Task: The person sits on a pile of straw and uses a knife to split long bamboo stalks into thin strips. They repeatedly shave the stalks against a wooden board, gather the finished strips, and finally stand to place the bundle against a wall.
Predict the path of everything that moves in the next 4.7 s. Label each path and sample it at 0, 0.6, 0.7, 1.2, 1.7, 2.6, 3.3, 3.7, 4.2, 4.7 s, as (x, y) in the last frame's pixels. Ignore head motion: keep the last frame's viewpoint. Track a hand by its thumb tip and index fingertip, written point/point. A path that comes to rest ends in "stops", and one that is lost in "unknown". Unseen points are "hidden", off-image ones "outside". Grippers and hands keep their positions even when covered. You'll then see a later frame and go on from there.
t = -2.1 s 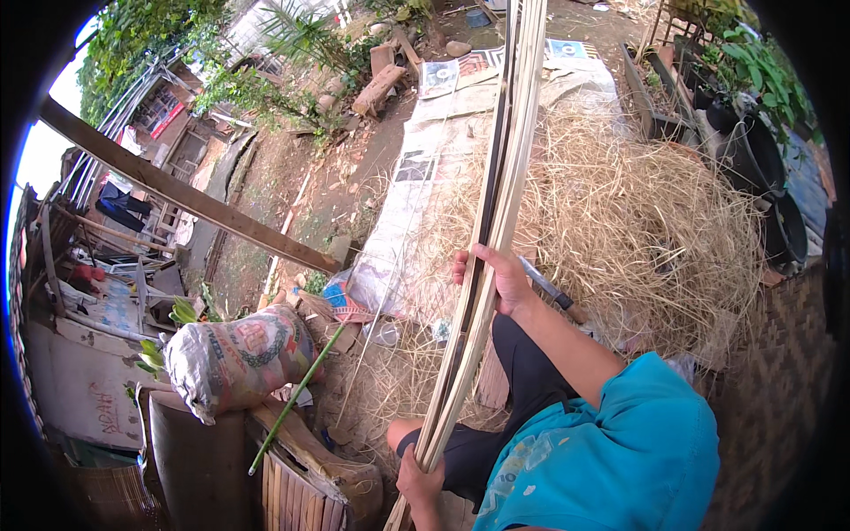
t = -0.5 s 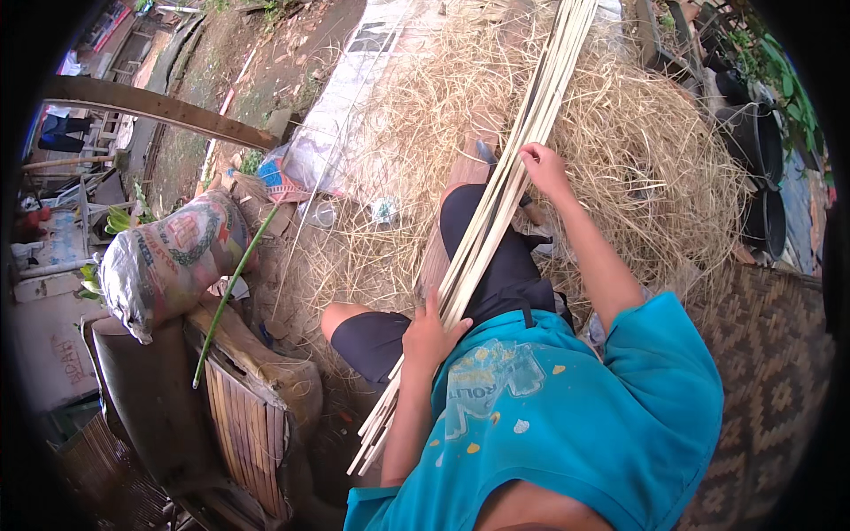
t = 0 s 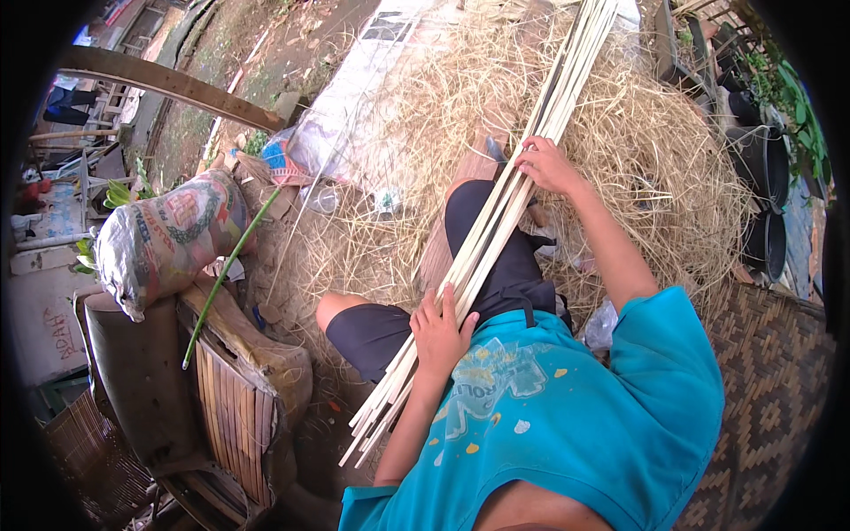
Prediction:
bundle of long bamboo strips: (502, 212) (503, 206) (502, 205) (502, 207) (496, 213) (492, 221) (488, 218) (498, 213) (494, 214) (487, 229)
left hand: (474, 317)/(449, 285) (464, 294)/(454, 279) (463, 293)/(455, 281) (465, 295)/(459, 293) (463, 297)/(458, 296) (467, 298)/(461, 294) (445, 290)/(416, 274) (442, 296)/(406, 281) (461, 318)/(418, 284) (443, 306)/(432, 298)
right hand: (524, 167)/(518, 164) (525, 183)/(523, 174) (524, 181)/(522, 173) (523, 181)/(521, 180) (510, 184)/(510, 184) (466, 188)/(471, 194) (468, 179)/(472, 179) (547, 161)/(548, 171) (493, 210)/(489, 200) (475, 224)/(478, 220)

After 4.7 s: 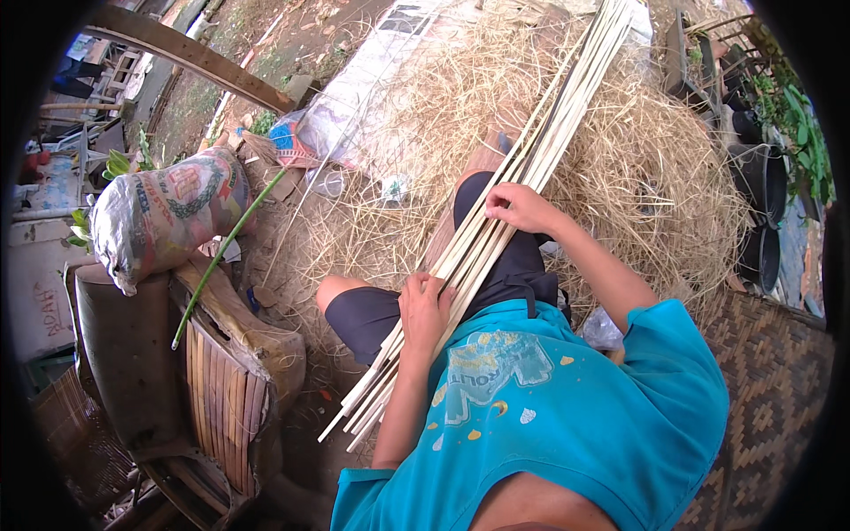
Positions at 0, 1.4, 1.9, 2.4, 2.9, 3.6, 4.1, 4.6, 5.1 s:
bundle of long bamboo strips: (499, 218) (473, 241) (467, 248) (439, 317) (414, 352) (437, 319) (442, 317) (469, 281) (468, 277)
left hand: (451, 292)/(441, 284) (415, 316)/(379, 296) (293, 424)/(306, 391) (305, 456)/(312, 411) (283, 508)/(274, 449) (319, 445)/(337, 414) (372, 434)/(378, 432) (363, 437)/(368, 436) (320, 452)/(325, 429)
right hand: (487, 212)/(490, 209) (471, 309)/(409, 281) (451, 310)/(421, 296) (428, 392)/(398, 385) (417, 409)/(385, 398) (383, 436)/(373, 420) (372, 410)/(367, 403) (366, 469)/(352, 465) (408, 339)/(403, 327)

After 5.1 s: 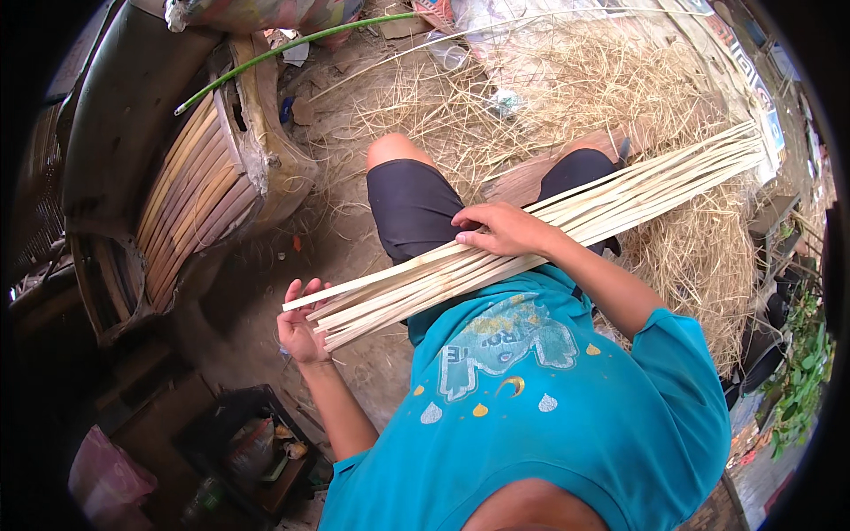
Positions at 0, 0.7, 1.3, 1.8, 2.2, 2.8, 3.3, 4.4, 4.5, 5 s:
bundle of long bamboo strips: (558, 226) (578, 222) (612, 183) (652, 136) (628, 96) (551, 126) (555, 155) (570, 166) (571, 168) (570, 174)
left hand: (278, 305)/(298, 281) (387, 313)/(365, 259) (336, 299)/(328, 268) (312, 274)/(300, 252) (311, 295)/(293, 279) (314, 338)/(291, 317) (435, 248)/(407, 200) (515, 240)/(502, 240) (517, 234)/(500, 241) (517, 228)/(500, 246)
right hand: (462, 240)/(458, 225) (438, 266)/(447, 255) (680, 209)/(661, 200) (736, 148)/(703, 98) (673, 87)/(642, 59) (577, 94)/(556, 87) (576, 121)/(564, 115) (576, 190)/(575, 193) (564, 199)/(562, 204) (580, 194)/(574, 198)

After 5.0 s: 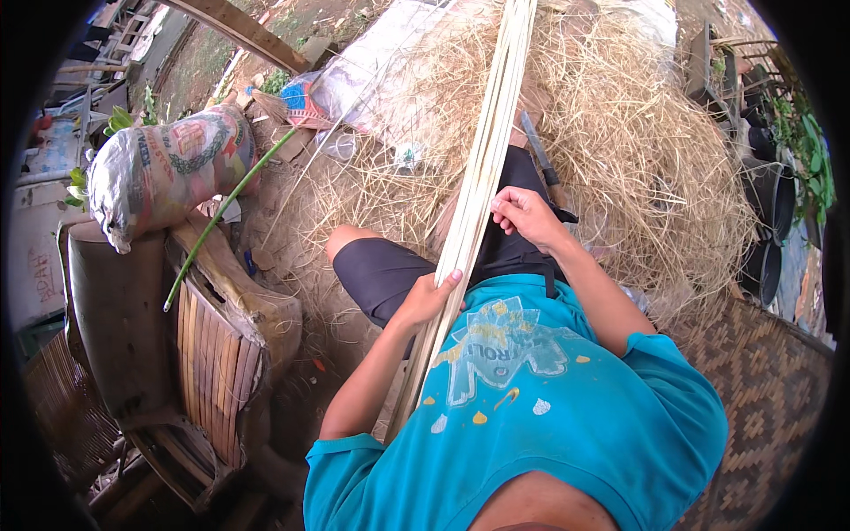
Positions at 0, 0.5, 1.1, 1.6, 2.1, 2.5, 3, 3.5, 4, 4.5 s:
bundle of long bamboo strips: (478, 192) (475, 212) (476, 206) (476, 209) (473, 210) (472, 211) (474, 209) (478, 203) (461, 177) (474, 160)
left hand: (459, 270)/(460, 289) (468, 291)/(468, 276) (470, 294)/(468, 273) (464, 285)/(464, 280) (461, 284)/(466, 278) (459, 281)/(466, 275) (460, 283)/(465, 278) (467, 292)/(464, 282) (437, 329)/(431, 309) (437, 281)/(450, 275)
right hand: (494, 205)/(492, 211) (472, 296)/(480, 302) (464, 263)/(475, 276) (518, 270)/(524, 271) (474, 267)/(476, 273) (471, 285)/(474, 272) (470, 266)/(470, 260) (501, 191)/(503, 190) (453, 159)/(435, 165) (467, 162)/(443, 164)

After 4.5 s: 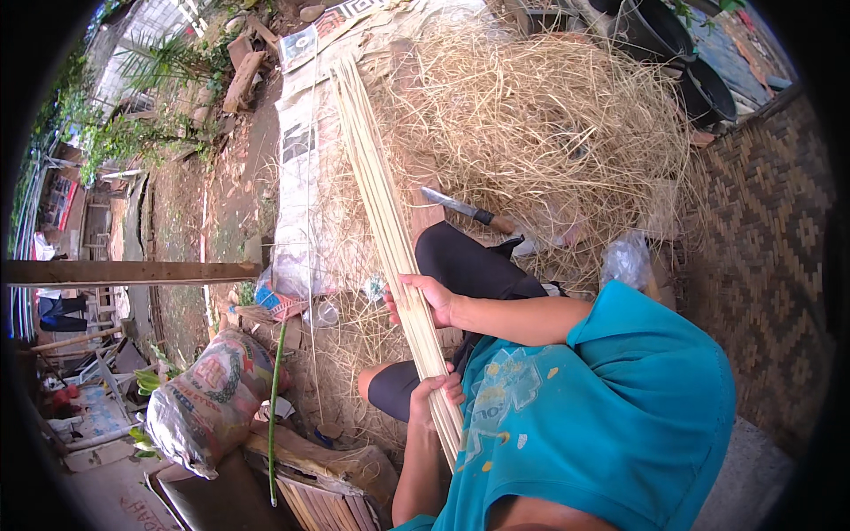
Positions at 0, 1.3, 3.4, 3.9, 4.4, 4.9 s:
bundle of long bamboo strips: (401, 272) (405, 268) (406, 254) stops
left hand: (439, 379)/(448, 366) (447, 361)/(444, 367) stops
right hand: (400, 276)/(386, 290) (585, 210)/(586, 213) (691, 71)/(685, 67) (583, 177)/(581, 178) (580, 195)/(580, 194) (632, 188)/(639, 189)

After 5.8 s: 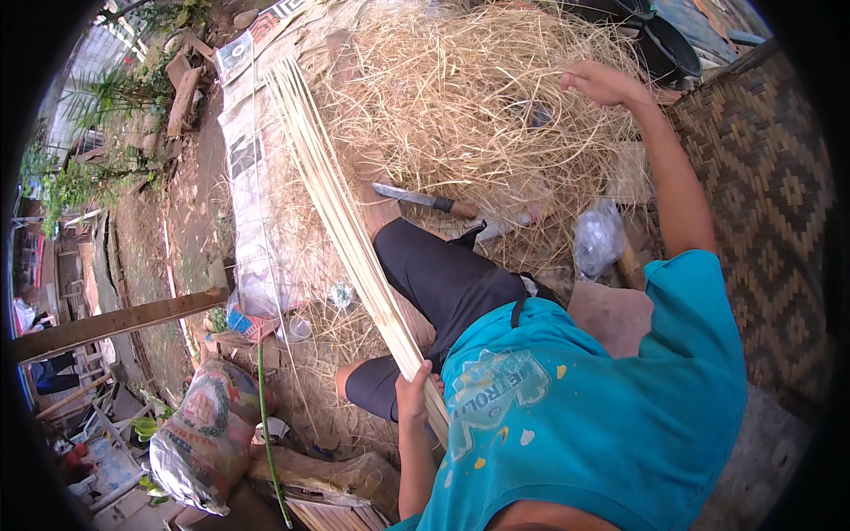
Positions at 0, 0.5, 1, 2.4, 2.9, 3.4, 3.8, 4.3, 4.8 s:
bundle of long bamboo strips: (361, 263) (358, 255) (379, 288) (400, 314) (412, 312) (418, 316) (391, 286) (386, 269) (380, 261)
thin flexible bamboo strand: (534, 123) (512, 108) outside (449, 330) (471, 327) (465, 344) (465, 348) (462, 351) (453, 351)
left hand: (429, 363)/(426, 367) (433, 364)/(430, 367) (435, 358)/(435, 361) (434, 348)/(419, 338) (441, 341)/(459, 333) (446, 343)/(455, 342) (446, 346)/(452, 349) (448, 344)/(455, 346) (440, 341)/(453, 341)
right hand: (559, 74)/(559, 88) (525, 110)/(523, 107) outside (420, 374)/(409, 360) (450, 322)/(450, 334) (461, 344)/(443, 317) (462, 355)/(479, 355) (466, 355)/(479, 356) (459, 364)/(464, 369)

